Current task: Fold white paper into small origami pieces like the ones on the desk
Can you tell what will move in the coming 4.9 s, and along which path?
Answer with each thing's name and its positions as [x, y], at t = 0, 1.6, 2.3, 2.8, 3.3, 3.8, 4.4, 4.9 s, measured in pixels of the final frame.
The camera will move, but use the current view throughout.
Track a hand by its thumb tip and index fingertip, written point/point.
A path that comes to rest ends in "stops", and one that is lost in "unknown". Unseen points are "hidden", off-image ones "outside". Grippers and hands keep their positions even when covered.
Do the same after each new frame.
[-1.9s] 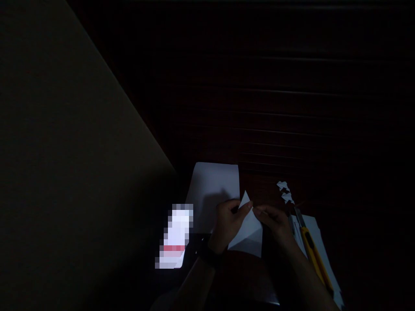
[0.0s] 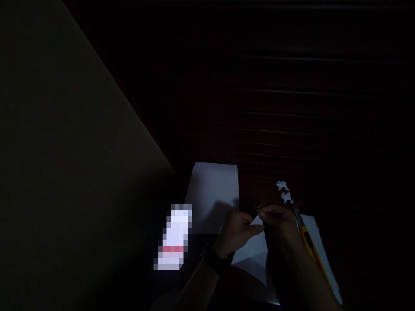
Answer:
white creased origami paper: [254, 250] [256, 242] [254, 214] [253, 227] [252, 229] [249, 234] [248, 233] [252, 199]
left hand: [264, 227]/[246, 233] [259, 220]/[255, 227] [252, 207]/[255, 203] [251, 217]/[255, 218] [250, 217]/[252, 220] [248, 219]/[253, 213] [249, 219]/[252, 210] [256, 210]/[257, 213]
right hand: [260, 213]/[263, 212] [272, 204]/[272, 201] [265, 206]/[262, 201] [269, 213]/[265, 206] [273, 219]/[266, 216] [278, 220]/[273, 218] [260, 227]/[259, 225] [263, 206]/[266, 211]

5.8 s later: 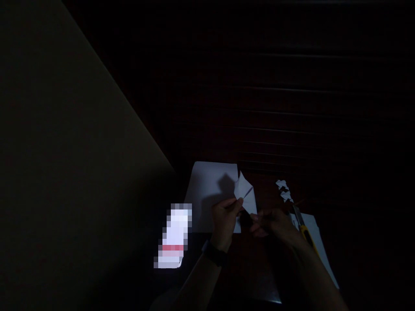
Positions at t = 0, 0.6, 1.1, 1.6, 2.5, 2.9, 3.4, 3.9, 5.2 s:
white creased origami paper: [246, 194] [258, 208] [258, 210] [250, 202] [244, 193] [249, 196] [253, 207] [258, 239] [259, 257]
left hand: [243, 199]/[244, 203] [255, 210]/[250, 221] [256, 209]/[251, 222] [248, 202]/[243, 216] [242, 200]/[245, 208] [243, 199]/[245, 203] [245, 203]/[246, 210] [249, 217]/[251, 223] [254, 248]/[253, 232]
right hand: [253, 214]/[254, 222] [261, 206]/[262, 212] [265, 202]/[263, 206] [255, 208]/[257, 219] [247, 212]/[257, 187] [264, 201]/[264, 191] [263, 210]/[261, 196] [266, 230]/[259, 219] unknown

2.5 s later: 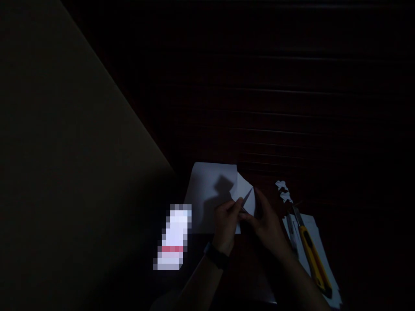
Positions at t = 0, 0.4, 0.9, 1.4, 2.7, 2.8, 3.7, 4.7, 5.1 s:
white creased origami paper: [244, 194] [249, 196] [253, 208] [258, 240] [260, 258] [260, 256] [265, 253] [263, 251] [261, 243]
left hand: [243, 201]/[246, 209] [243, 200]/[245, 204] [245, 204]/[246, 211] [250, 218]/[251, 224] [254, 249]/[253, 233] [255, 246]/[254, 232] [259, 229]/[261, 229] [258, 229]/[259, 226] [259, 232]/[262, 228]
right hand: [247, 213]/[257, 188] [264, 202]/[264, 192] [263, 210]/[261, 197] [266, 230]/[259, 220] unknown

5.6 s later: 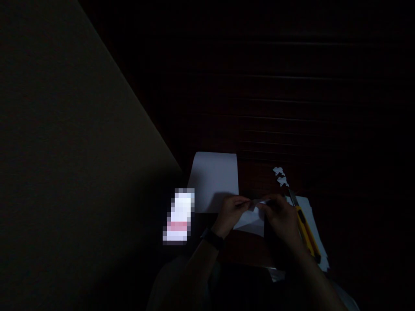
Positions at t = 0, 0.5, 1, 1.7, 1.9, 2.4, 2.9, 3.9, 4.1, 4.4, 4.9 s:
white creased origami paper: [252, 219] [254, 211] [251, 216] [253, 218] [254, 217] [254, 217] [250, 215] [250, 226] [249, 229] [249, 230] [248, 214]
left hand: [252, 204]/[254, 203] [252, 203]/[254, 199] [248, 201]/[249, 201] [250, 204]/[251, 200] [252, 206]/[251, 200] [255, 204]/[257, 202] [250, 199]/[252, 192] [253, 211]/[255, 202] [254, 215]/[256, 204] [254, 216]/[255, 204] [249, 203]/[252, 200]
right hand: [263, 204]/[264, 199] [263, 200]/[269, 191] [261, 202]/[259, 200] [259, 202]/[259, 197] [257, 204]/[257, 199] [260, 201]/[257, 199] [270, 201]/[264, 189] [264, 209]/[261, 199] [265, 212]/[262, 202] [265, 212]/[262, 206] [262, 202]/[260, 202]

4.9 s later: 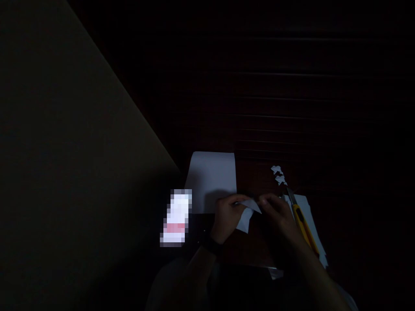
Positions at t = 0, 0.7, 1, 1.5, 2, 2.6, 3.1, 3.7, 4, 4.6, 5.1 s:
left hand: [248, 203]/[251, 199] [252, 208]/[258, 204] [246, 208]/[251, 200] [246, 201]/[247, 198] [246, 208]/[248, 194] [246, 203]/[251, 195] [247, 198]/[253, 198] [247, 197]/[253, 198] [248, 198]/[252, 192] [245, 205]/[255, 196] [244, 206]/[257, 198]

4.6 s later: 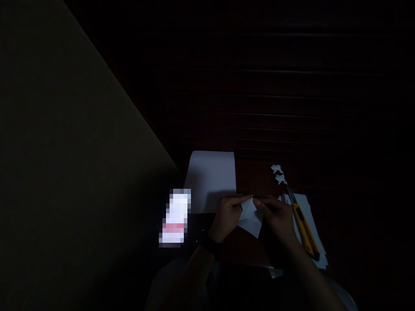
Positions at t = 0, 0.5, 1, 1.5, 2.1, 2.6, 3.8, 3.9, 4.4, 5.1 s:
left hand: [244, 204]/[254, 195] [243, 205]/[257, 196] [241, 205]/[253, 196] [248, 205]/[254, 199] [252, 206]/[253, 199] [250, 202]/[250, 200] [251, 203]/[254, 208] [252, 204]/[256, 209] [251, 207]/[254, 201] [252, 207]/[254, 198]
right hand: [258, 201]/[256, 203] [259, 202]/[256, 204] [256, 203]/[253, 206] [259, 201]/[256, 204] [257, 202]/[253, 202] [251, 208]/[251, 204] [256, 208]/[257, 211] [256, 209]/[258, 214] [256, 207]/[253, 215] [258, 211]/[257, 214]

